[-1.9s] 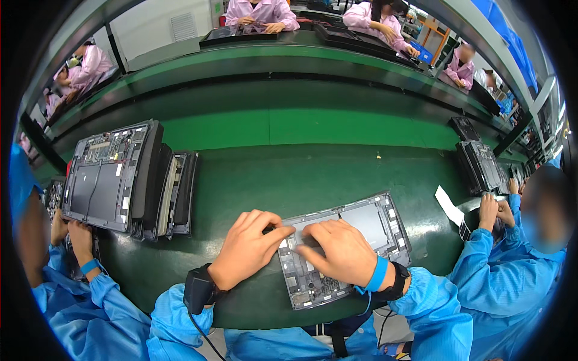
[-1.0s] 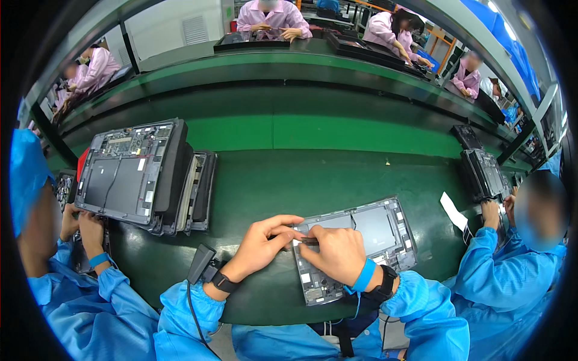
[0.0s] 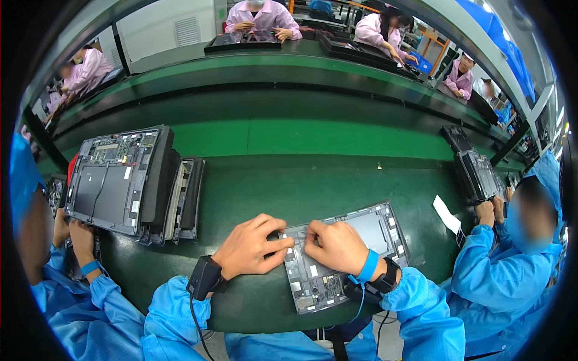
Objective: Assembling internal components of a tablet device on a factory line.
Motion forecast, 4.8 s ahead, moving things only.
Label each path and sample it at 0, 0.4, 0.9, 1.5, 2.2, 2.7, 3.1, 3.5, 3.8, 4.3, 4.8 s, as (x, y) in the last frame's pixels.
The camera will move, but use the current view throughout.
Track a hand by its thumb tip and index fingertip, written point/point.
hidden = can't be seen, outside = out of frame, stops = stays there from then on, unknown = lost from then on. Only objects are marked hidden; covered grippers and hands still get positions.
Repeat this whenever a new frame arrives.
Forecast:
right hand: (307, 240)/(313, 238) (299, 229)/(294, 226) (303, 241)/(298, 237) (304, 245)/(300, 239) (308, 244)/(307, 239) stops

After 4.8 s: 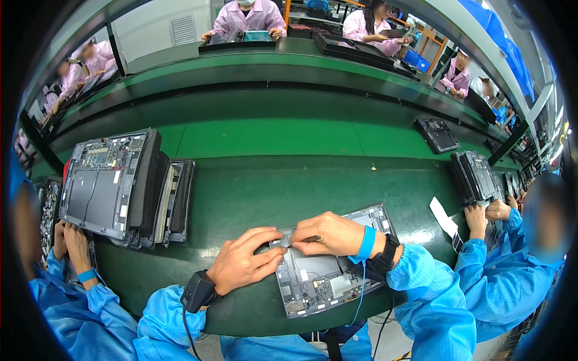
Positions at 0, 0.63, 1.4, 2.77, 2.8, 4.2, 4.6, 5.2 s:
right hand: (300, 247)/(297, 244) (297, 244)/(294, 242) (299, 246)/(300, 243) (299, 247)/(308, 250) (299, 247)/(309, 250) (298, 245)/(290, 239) (296, 249)/(290, 245) (295, 250)/(289, 246)

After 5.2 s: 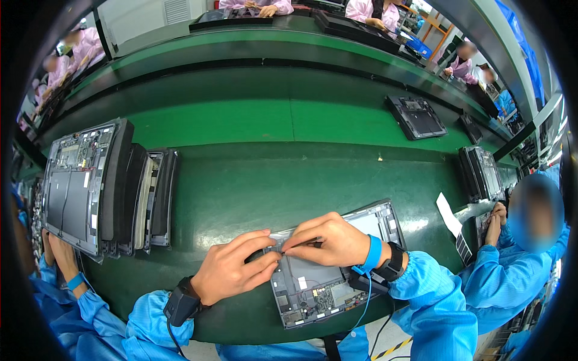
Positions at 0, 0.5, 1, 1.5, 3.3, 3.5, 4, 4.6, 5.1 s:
thin black pry tool: (305, 243) (305, 242) (310, 252) (318, 264) (325, 277) (323, 280) (321, 282) (325, 296) (345, 290)
left hand: (272, 264)/(274, 258) (273, 263)/(274, 257) (272, 262)/(277, 257) (277, 260)/(281, 254) (284, 290)/(297, 276) (284, 291)/(296, 276) (285, 291)/(300, 275) (285, 290)/(299, 275) (285, 304)/(300, 290)
right hand: (292, 253)/(286, 248) (294, 251)/(288, 247) (298, 255)/(301, 253) (300, 262)/(305, 265) (308, 286)/(311, 285) (307, 289)/(310, 287) (307, 283)/(313, 281) (310, 292)/(319, 293) (329, 287)/(334, 286)

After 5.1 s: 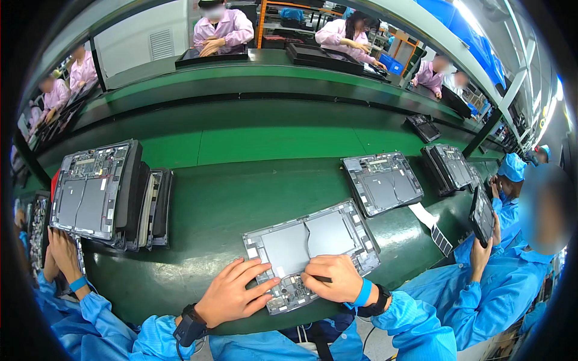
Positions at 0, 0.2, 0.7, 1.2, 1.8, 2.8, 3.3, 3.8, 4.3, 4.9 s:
open gray tablet chassis: (312, 255) (311, 254) (311, 255) (311, 259) (316, 246) (91, 176) (93, 168) stops
open gray tablet chassis: (383, 182) (383, 182) (383, 182) (383, 182) (383, 182) (383, 182) (383, 182) (371, 187) (288, 254) (303, 263)
thin black pry tool: (320, 279) (317, 278) (316, 276) (332, 270) (383, 237) (366, 262) (379, 243) (377, 246) (375, 250) (384, 258)
left hand: (268, 297)/(279, 282) (265, 296)/(277, 283) (264, 292)/(272, 282) (274, 288)/(281, 275) (285, 278)/(259, 254) (51, 190)/(51, 181) (266, 200)/(265, 181) (340, 179)/(329, 180) (301, 300)/(304, 297) (258, 291)/(261, 281)
right hand: (305, 277)/(310, 277) (303, 276)/(309, 277) (302, 275)/(310, 277) (317, 269)/(317, 264) (374, 223)/(366, 213) (351, 259)/(352, 265) (376, 241)/(373, 226) (377, 208)/(377, 205) (368, 243)/(361, 241) (368, 258)/(360, 251)

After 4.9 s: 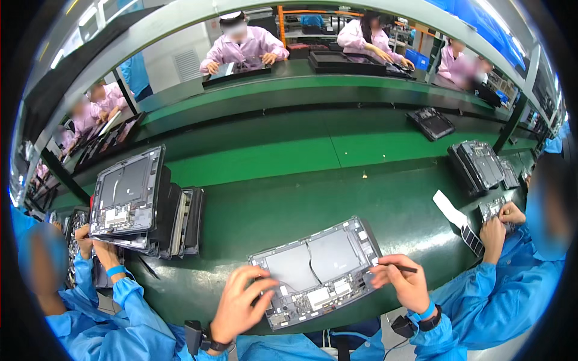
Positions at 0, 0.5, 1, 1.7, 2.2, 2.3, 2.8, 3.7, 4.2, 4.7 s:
thin black pry tool: (402, 268) (323, 286) (323, 290) (315, 297) (323, 285) (321, 287) stops
left hand: (276, 297)/(279, 287) (297, 279)/(297, 274) (288, 297)/(286, 287) (292, 301)/(290, 294) (291, 313)/(291, 298) (290, 312)/(291, 298) (278, 312)/(285, 303) (278, 311)/(283, 304) (270, 309)/(275, 301) (263, 312)/(272, 305)
right hand: (385, 268)/(378, 261) (309, 291)/(307, 285) (311, 297)/(308, 290) (308, 300)/(306, 293) (311, 291)/(308, 287) (310, 292)/(306, 288) stops

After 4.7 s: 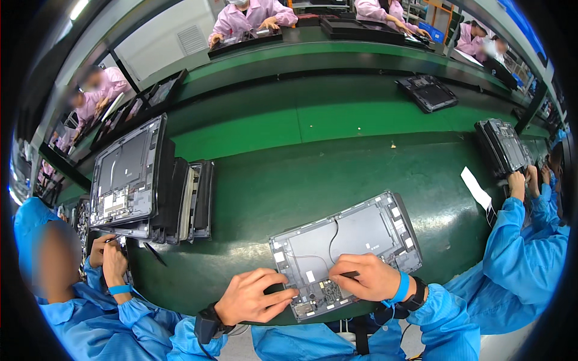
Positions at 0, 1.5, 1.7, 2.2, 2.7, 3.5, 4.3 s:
thin black pry tool: (347, 274) (347, 274) (349, 273) (317, 243) (304, 248) (302, 229) (306, 233)
left hand: (285, 299)/(296, 292) (287, 296)/(295, 290) (282, 290)/(291, 284) (275, 263)/(284, 253) stops
right hand: (336, 281)/(333, 278) (336, 280)/(333, 277) (336, 279)/(333, 276) (312, 241)/(302, 235) (305, 253)/(306, 248) (293, 239)/(288, 233) (296, 243)/(292, 241)

